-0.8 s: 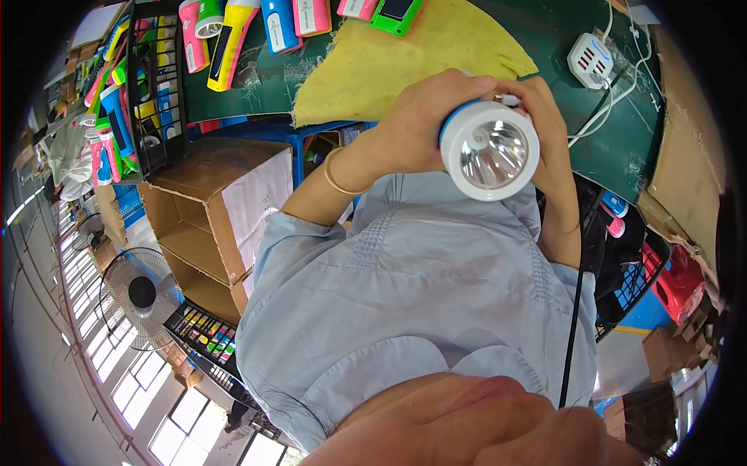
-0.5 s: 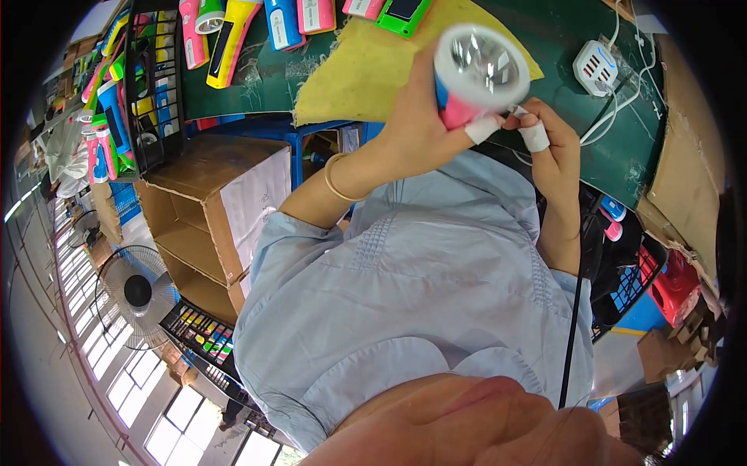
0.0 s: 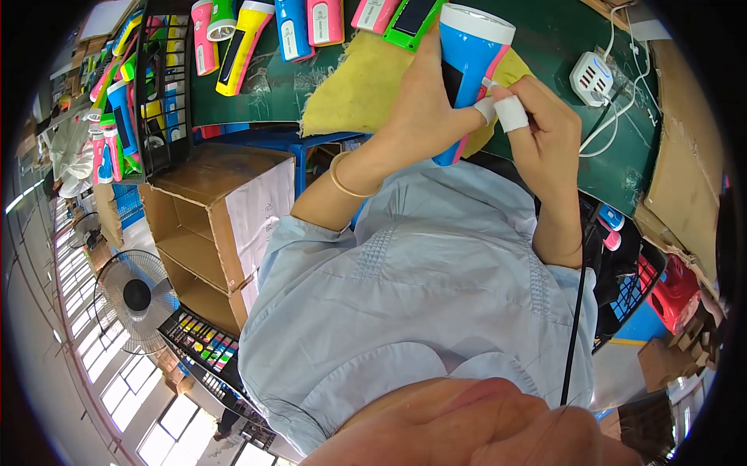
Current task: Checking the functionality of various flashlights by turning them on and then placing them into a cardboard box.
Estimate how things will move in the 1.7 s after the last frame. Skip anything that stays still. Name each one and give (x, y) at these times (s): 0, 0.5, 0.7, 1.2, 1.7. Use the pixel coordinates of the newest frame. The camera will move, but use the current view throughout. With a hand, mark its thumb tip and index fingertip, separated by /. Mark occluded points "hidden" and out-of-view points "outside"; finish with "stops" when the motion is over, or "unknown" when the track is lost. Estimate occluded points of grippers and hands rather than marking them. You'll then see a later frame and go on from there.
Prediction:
blue and pink flashlight: (469, 79) (471, 70) (477, 66) (134, 88) hidden
white charging cable: (490, 86) (495, 78) (494, 88) (546, 61) (527, 59)
left hand: (492, 109)/(457, 45) (498, 92)/(452, 36) (494, 97)/(447, 34) (102, 104)/(106, 97) (88, 63)/(95, 55)
right hand: (496, 95)/(509, 103) (496, 81)/(516, 97) (492, 87)/(509, 101) (557, 82)/(538, 79) (530, 81)/(518, 65)

